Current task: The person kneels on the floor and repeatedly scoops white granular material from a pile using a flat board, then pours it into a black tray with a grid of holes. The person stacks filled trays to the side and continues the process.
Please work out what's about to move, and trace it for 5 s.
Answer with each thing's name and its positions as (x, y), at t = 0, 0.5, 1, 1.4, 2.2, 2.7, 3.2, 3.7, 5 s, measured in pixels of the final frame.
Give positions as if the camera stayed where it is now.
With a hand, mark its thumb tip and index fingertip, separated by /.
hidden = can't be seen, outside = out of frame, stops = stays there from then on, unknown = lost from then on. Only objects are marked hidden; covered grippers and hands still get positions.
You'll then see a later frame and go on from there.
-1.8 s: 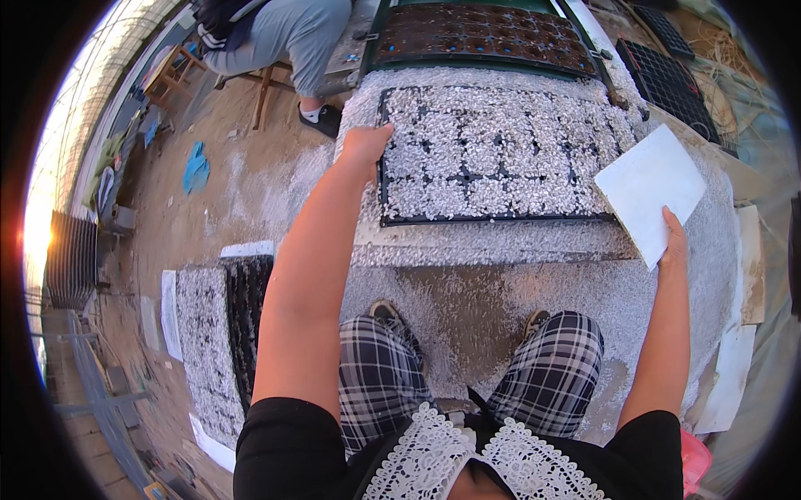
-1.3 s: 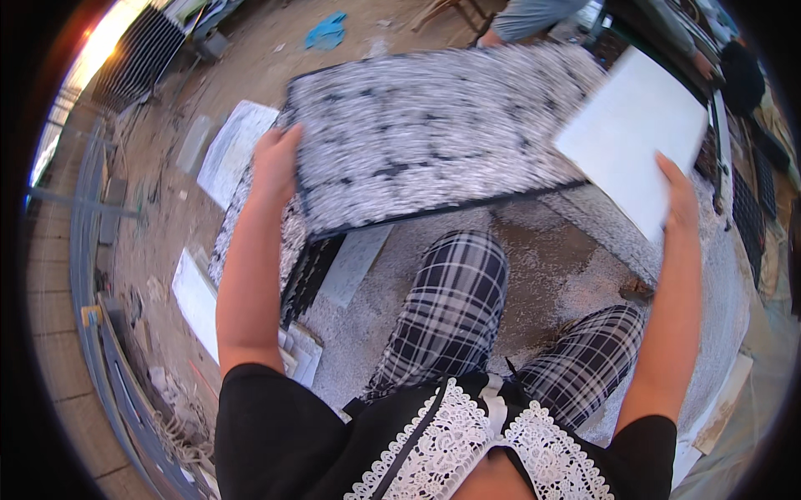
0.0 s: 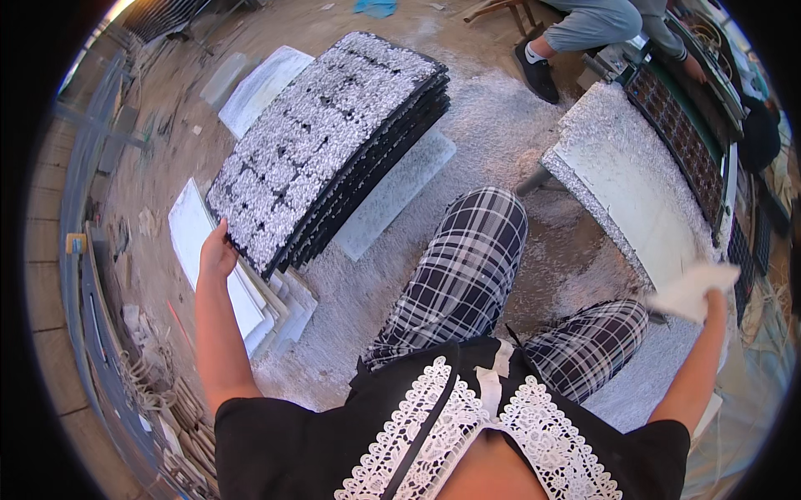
flat white board: (692, 290) (688, 293) (680, 292) (685, 322) (654, 346) (638, 357) (715, 282) (736, 290) (666, 210)
black seedling tray: (319, 144) (311, 144) (306, 138) (318, 95) stops
black seedling tray: (676, 135) (676, 135) (676, 135) (676, 135) (699, 177) (698, 203) (669, 199) (662, 209) (655, 210)
left hand: (223, 218)/(234, 216) (222, 210)/(235, 204) (209, 200)/(237, 187) (171, 211)/(185, 210) (661, 151)/(656, 161) (655, 188)/(649, 198) (623, 156)/(622, 151) (585, 144)/(582, 140) (584, 147)/(575, 139)
right hand: (706, 291)/(705, 287) (694, 300)/(696, 290) (693, 293)/(694, 296) (677, 353)/(675, 348) (609, 375)/(598, 378) (652, 378)/(646, 382) (735, 303)/(741, 304) (741, 290)/(747, 286) (680, 216)/(674, 217)

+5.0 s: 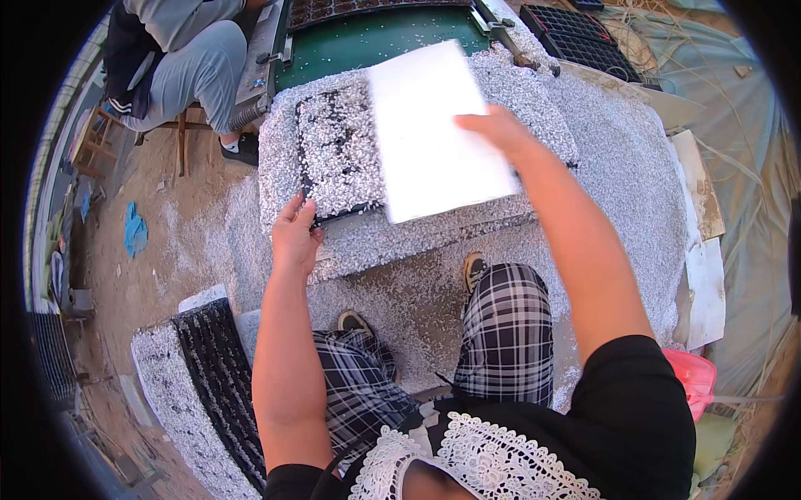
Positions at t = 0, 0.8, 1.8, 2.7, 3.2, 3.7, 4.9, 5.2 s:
flat white board: (438, 131) (547, 124) (553, 142) (178, 220) (346, 140) (602, 163) (624, 201) (607, 282)
black seedling tray: (432, 140) (415, 146) (411, 151) (166, 382) (190, 373) (188, 375) (156, 361) (156, 361)
left hand: (308, 203)/(303, 196) (295, 153)/(292, 152) (292, 157)/(298, 163) (177, 453)/(179, 447) (210, 463)/(211, 451) (201, 455)/(204, 443) (160, 460)/(164, 450) (175, 296)/(170, 285)
right hand: (454, 121)/(457, 119) (574, 129)/(564, 133) (577, 151)/(566, 151) (183, 204)/(192, 191) (362, 127)/(365, 117) (609, 147)/(606, 143) (633, 233)/(632, 225) (616, 304)/(606, 307)

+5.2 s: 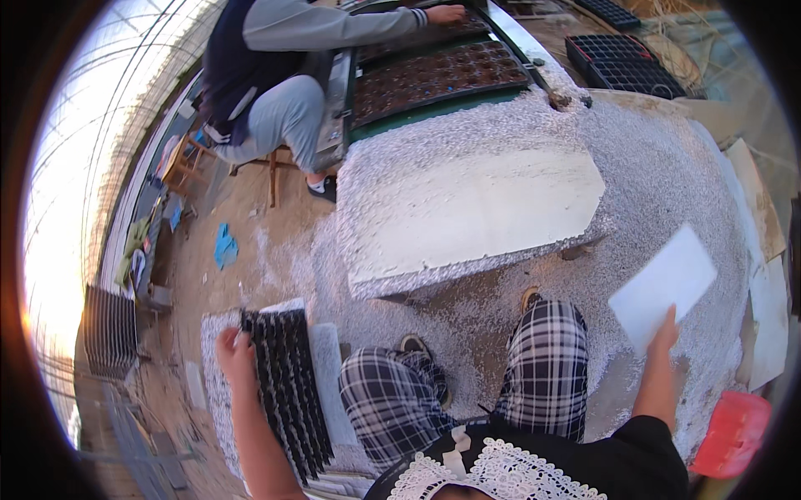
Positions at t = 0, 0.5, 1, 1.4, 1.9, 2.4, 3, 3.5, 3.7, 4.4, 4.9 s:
flat white board: (662, 285) (633, 333) (651, 269) (660, 214) (580, 121) (611, 143) (364, 256) (434, 179) (494, 173) (688, 171) (637, 156)
black seedling tray: (436, 77) (436, 77) (456, 90) (484, 133) (474, 174) (498, 171) (485, 173) (509, 168) (500, 179) (507, 183) (480, 190)
left hand: (239, 336)/(236, 329) (422, 129)/(424, 133) (424, 114)/(431, 120) (458, 173)/(463, 186) (428, 229)/(427, 218) (389, 233)/(389, 230) (398, 239)/(404, 229) (382, 229)/(395, 226) (397, 235)/(396, 233) (380, 200)/(388, 199) (374, 204)/(373, 211)
right hand: (674, 308)/(666, 313) (636, 330)/(624, 342) (650, 282)/(643, 279) (687, 239)/(685, 241) (611, 107)/(627, 96) (618, 142)/(614, 127) (379, 275)/(371, 261) (445, 170)/(456, 166) (509, 168)/(512, 166) (703, 182)/(693, 187) (652, 169)/(645, 168)

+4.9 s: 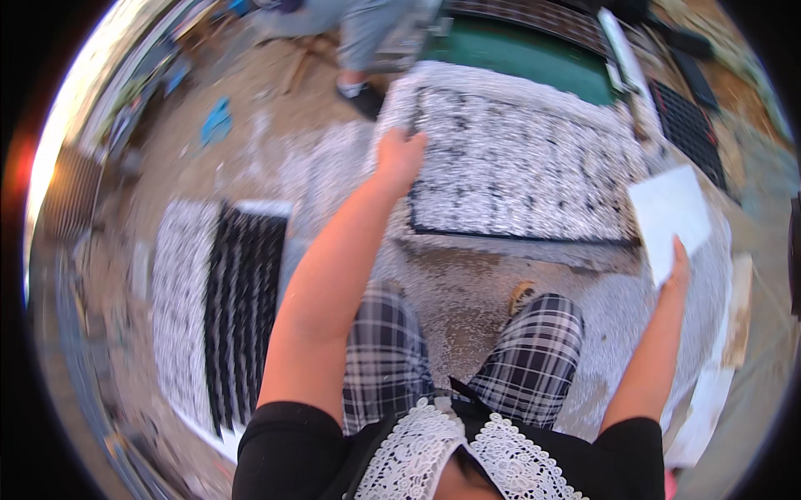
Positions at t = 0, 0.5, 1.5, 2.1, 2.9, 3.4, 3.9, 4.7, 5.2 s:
flat white board: (670, 220) (405, 89) (550, 154) (683, 246) (665, 251) (633, 356) (610, 328) (651, 290) (692, 268)
black seedling tray: (523, 169) (245, 227) (210, 285) (203, 296) (191, 269) stops
black seedling tray: (532, 18) (532, 18) (532, 18) (532, 18) (532, 18) (532, 18) (532, 18) (575, 94) (583, 177)
left hand: (424, 136)/(418, 141) (168, 301)/(173, 294) (187, 370)/(193, 360) (185, 368)/(190, 357) (153, 381)/(165, 371) (412, 135)/(405, 129) (528, 55)/(527, 64) (527, 90)/(526, 99) (549, 199)/(545, 219)
right hand: (677, 239)/(670, 231) (432, 94)/(433, 89) (573, 156)/(570, 145) (696, 257)/(697, 239) (675, 279)/(676, 271) (635, 374)/(622, 379) (629, 329)/(618, 336) (647, 330)/(641, 323) (704, 298)/(696, 295)

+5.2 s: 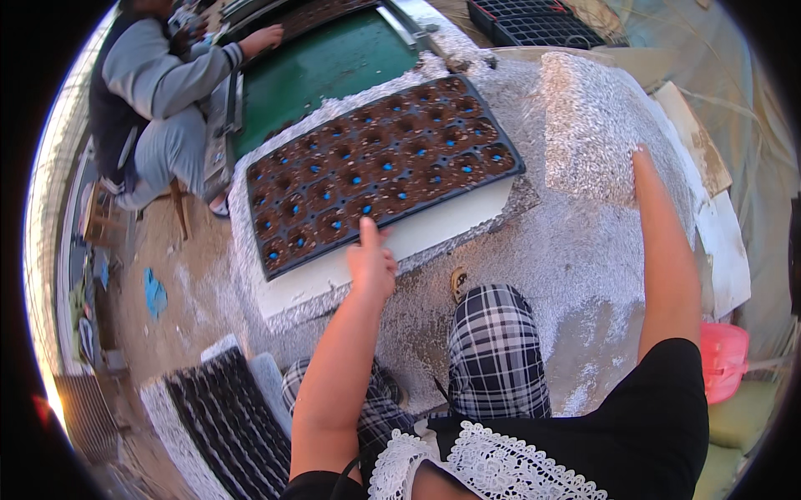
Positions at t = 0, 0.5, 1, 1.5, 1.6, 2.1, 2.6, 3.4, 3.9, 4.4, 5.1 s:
flat white board: (591, 127) (493, 48) (339, 103) (248, 304) (187, 244) (377, 165) (625, 143) (505, 85) (141, 309) (236, 212) (604, 136)
black seedling tray: (379, 169) (370, 175) (373, 171) (361, 175) (364, 172) (379, 174) (394, 175) (328, 206) (176, 455) (199, 448) (200, 466)
left hand: (366, 217)/(383, 233) (261, 263)/(254, 256) (286, 263)/(286, 254) (283, 268)/(284, 254) (281, 267)/(283, 254) (282, 257)/(277, 249) (262, 226)/(270, 224) (203, 281)/(204, 285) outside outside outside/(239, 491)
right hand: (627, 144)/(619, 147) (524, 43)/(543, 39) (387, 142)/(385, 133) (269, 311)/(263, 301) (286, 266)/(277, 247) (395, 157)/(399, 150) (643, 142)/(636, 147) (529, 95)/(519, 94) (133, 296)/(139, 281) (239, 206)/(244, 186) (589, 115)/(576, 100)

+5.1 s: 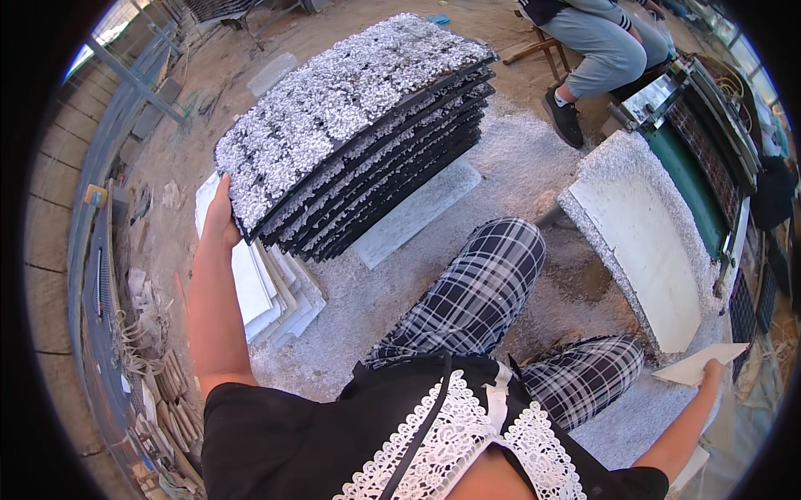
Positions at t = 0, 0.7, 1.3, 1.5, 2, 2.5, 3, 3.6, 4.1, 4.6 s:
flat white board: (701, 364) (677, 335) (677, 327) (677, 327) (672, 329) (674, 329) (672, 366) (536, 434) (577, 418) (617, 398)
black seedling tray: (344, 106) (358, 89) (358, 89) (358, 89) (358, 89) (358, 89) (358, 89) hidden hidden hidden
black seedling tray: (705, 156) (705, 156) (705, 156) (705, 156) (705, 156) (705, 156) (705, 156) (705, 156) (697, 195) (700, 240)
left hand: (227, 174)/(248, 174) (194, 170)/(214, 170) (506, 181)/(513, 125) (579, 214)/(572, 225) (577, 200)/(558, 206) (580, 209)/(563, 212) (581, 217)/(564, 217) (658, 171)/(657, 181) (669, 162)/(668, 170) (651, 203)/(651, 215)
right hand: (710, 347)/(711, 336) (682, 348)/(688, 341) (674, 343)/(679, 341) (680, 335)/(677, 340) (681, 337)/(677, 337) (668, 345)/(674, 342) (662, 397)/(662, 395) (538, 444)/(521, 442) (596, 398)/(591, 392) (622, 400)/(615, 396)

